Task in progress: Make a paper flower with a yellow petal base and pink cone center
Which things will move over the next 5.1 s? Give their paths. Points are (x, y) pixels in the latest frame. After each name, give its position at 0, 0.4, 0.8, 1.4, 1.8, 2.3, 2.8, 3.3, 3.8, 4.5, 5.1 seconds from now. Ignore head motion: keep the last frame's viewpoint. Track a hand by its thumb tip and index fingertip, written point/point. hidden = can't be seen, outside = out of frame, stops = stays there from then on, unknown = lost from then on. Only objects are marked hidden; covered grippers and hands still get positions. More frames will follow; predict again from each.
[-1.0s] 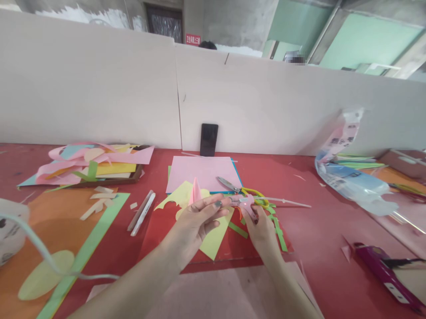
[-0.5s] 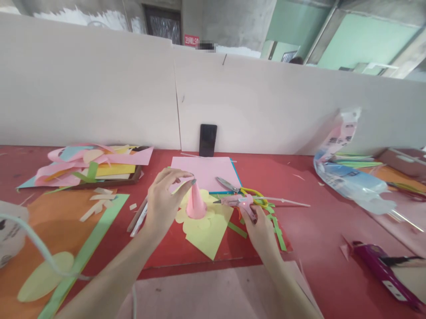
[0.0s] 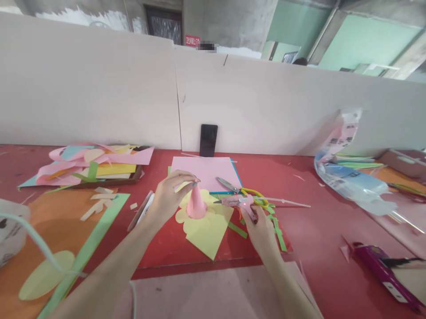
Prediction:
pink paper cone with yellow petal base: (196, 203) (195, 197) (193, 198) (192, 197) (192, 197) (192, 190) (192, 183) (197, 200) (198, 192) (196, 198) (196, 199)
yellow paper sheet with cutout: (207, 229) (209, 220) stops
left hand: (194, 182)/(199, 182) (185, 174)/(186, 173) stops
right hand: (243, 209)/(246, 212) (248, 207)/(250, 211) (250, 207)/(252, 210) (246, 209)/(249, 211) (244, 211)/(247, 211) (243, 210)/(248, 210) (244, 210)/(248, 212) (252, 207)/(254, 207) (253, 207)/(255, 209) (251, 206)/(252, 210) (252, 206)/(252, 211)

